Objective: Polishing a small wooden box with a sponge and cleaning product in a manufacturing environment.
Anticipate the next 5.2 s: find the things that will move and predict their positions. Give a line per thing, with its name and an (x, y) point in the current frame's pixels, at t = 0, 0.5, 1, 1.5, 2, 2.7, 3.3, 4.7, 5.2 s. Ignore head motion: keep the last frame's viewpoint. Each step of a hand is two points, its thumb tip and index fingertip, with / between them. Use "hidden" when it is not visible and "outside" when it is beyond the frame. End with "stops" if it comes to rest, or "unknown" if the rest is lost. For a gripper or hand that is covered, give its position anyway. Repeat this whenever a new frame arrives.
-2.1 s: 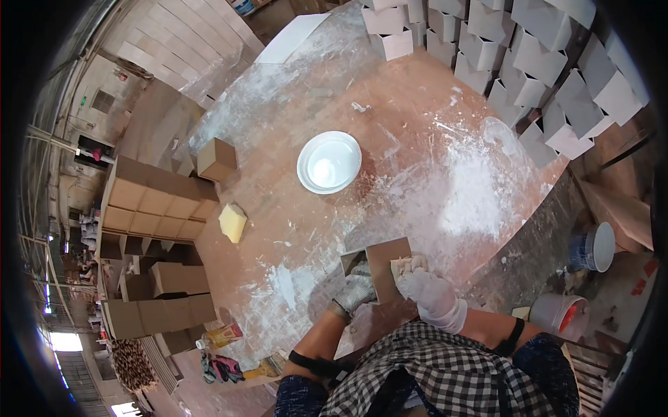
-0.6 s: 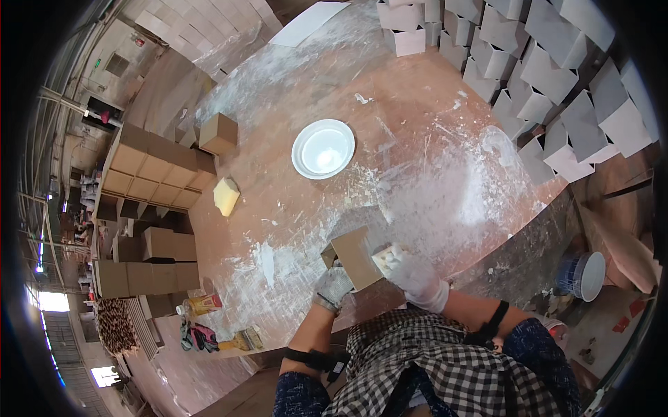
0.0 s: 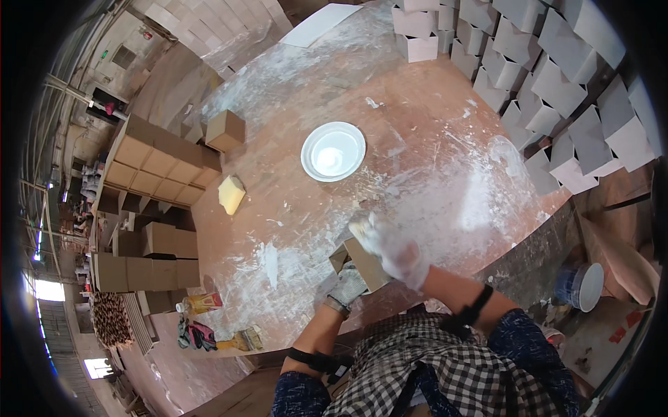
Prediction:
small open wooden box: (361, 264) (361, 266) (370, 261) (358, 247) (363, 248) (357, 244) (349, 239) (348, 239) (353, 236)
worn pale polishing sponge: (361, 229) (355, 235) (394, 234) (354, 160) (354, 166) (364, 165) (365, 252) (351, 259) (347, 258)
left hand: (378, 274)/(376, 262) (380, 273)/(378, 262) (384, 271)/(383, 258) (365, 262)/(365, 252) (365, 262)/(368, 253) (363, 255)/(366, 247) (355, 242)/(361, 232) (358, 249)/(358, 236) (360, 247)/(365, 240)
right hand: (376, 248)/(360, 237) (373, 251)/(348, 236) (400, 234)/(387, 224) (351, 161)/(349, 162) (353, 173)/(354, 174) (370, 160)/(360, 159) (375, 248)/(354, 242) (356, 273)/(354, 276) (351, 275)/(346, 274)

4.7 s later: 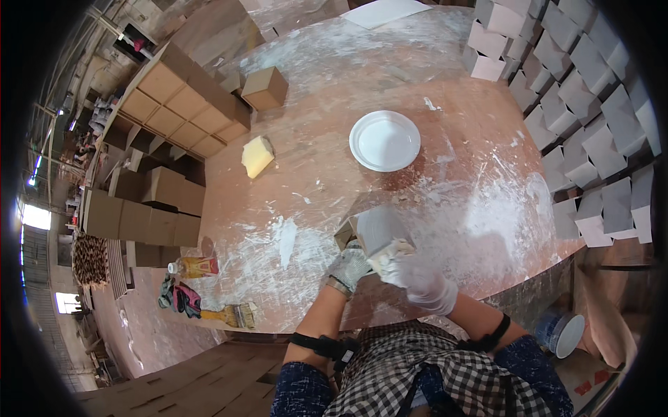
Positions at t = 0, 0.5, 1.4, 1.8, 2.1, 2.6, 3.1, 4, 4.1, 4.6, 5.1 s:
worn pale polishing sponge: (385, 257) (382, 255) (397, 251) (391, 221) (407, 242) (377, 225) (393, 221) (376, 204) (378, 216) (401, 226) (375, 208)
left hand: (382, 246)/(383, 233) (381, 244)/(387, 238) (370, 243)/(378, 235) (369, 242)/(375, 234) (368, 242)/(374, 234) (367, 243)/(372, 234) (369, 242)/(374, 232) (371, 238)/(376, 227) (370, 238)/(375, 226) (370, 239)/(375, 226) (366, 244)/(371, 236)
right hand: (386, 273)/(384, 276) (382, 274)/(377, 272) (398, 268)/(391, 266) (399, 237)/(395, 235) (413, 254)/(409, 250) (384, 244)/(376, 239) (399, 237)/(398, 239) (386, 217)/(373, 201) (388, 227)/(374, 212) (410, 245)/(406, 234) (386, 219)/(379, 213)

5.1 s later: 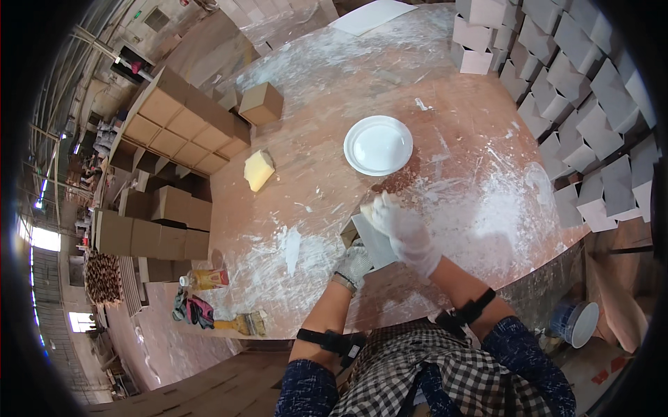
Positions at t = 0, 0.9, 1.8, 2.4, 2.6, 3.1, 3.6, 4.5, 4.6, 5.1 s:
small open wooden box: (373, 241) (377, 233) (371, 239) (379, 233) (377, 235) (382, 231) (403, 217) (399, 220) (402, 220) (406, 223)
worn pale polishing sponge: (372, 212) (413, 248) (356, 214) (405, 196) (393, 218) (445, 271) (478, 257) (429, 237) (447, 247) (418, 208)
left hand: (371, 248)/(375, 239) (375, 247)/(380, 239) (378, 237)/(385, 226) (385, 249)/(390, 240) (385, 247)/(391, 238) (383, 248)/(386, 237) (423, 241)/(422, 229) (404, 256)/(395, 244) stops
right hand: (383, 221)/(376, 216) (414, 271)/(408, 263) (373, 232)/(354, 218) (410, 211)/(405, 192) (403, 221)/(393, 209) (450, 288)/(437, 275) (481, 266)/(473, 247) (437, 237)/(428, 236) (452, 257)/(440, 249) (418, 212)/(410, 205)

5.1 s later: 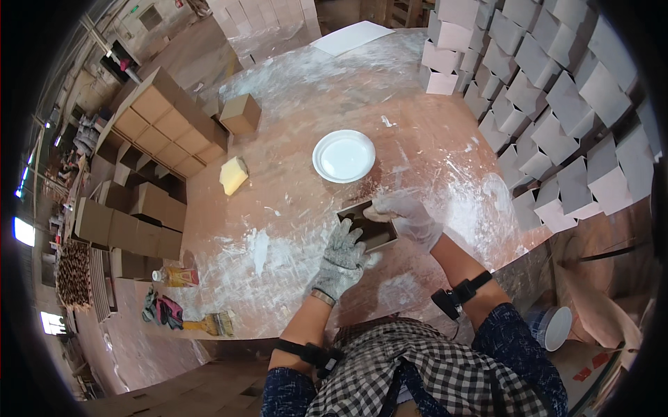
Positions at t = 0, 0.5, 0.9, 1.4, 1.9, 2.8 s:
small open wooden box: (367, 227) (368, 227) (367, 224) (383, 245) (374, 236) (399, 84)
worn pale polishing sponge: (378, 213) (377, 208) (396, 252) (444, 258) (394, 254) (460, 258)
left hand: (368, 257)/(358, 248) (366, 258)/(359, 249) (366, 257)/(359, 248) (393, 276)/(385, 265) (370, 272)/(367, 247) (384, 114)/(389, 98)
right hand: (379, 216)/(370, 210) (393, 212)/(379, 205) (408, 259)/(395, 247) (451, 264)/(442, 251) (401, 264)/(393, 244) (463, 263)/(457, 251)

